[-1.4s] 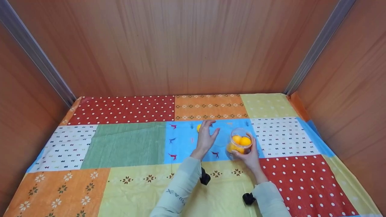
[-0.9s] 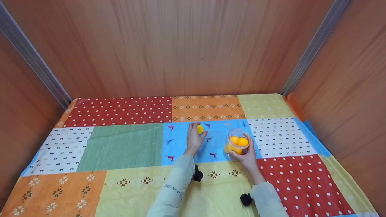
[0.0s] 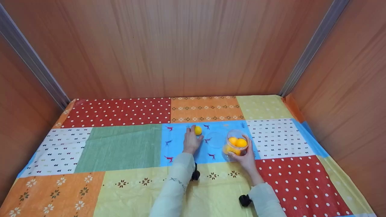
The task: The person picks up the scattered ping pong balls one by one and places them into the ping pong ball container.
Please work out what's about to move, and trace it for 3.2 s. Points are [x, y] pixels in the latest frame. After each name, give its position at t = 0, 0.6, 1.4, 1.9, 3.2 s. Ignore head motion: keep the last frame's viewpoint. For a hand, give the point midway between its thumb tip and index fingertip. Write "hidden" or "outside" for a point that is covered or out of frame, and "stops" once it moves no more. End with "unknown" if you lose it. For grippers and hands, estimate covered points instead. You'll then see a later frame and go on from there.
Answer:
orange ping pong ball: [197, 130] [199, 133] [203, 132] [216, 132] hidden
left hand: [196, 131] [197, 133] [202, 132] [215, 133] [224, 133]

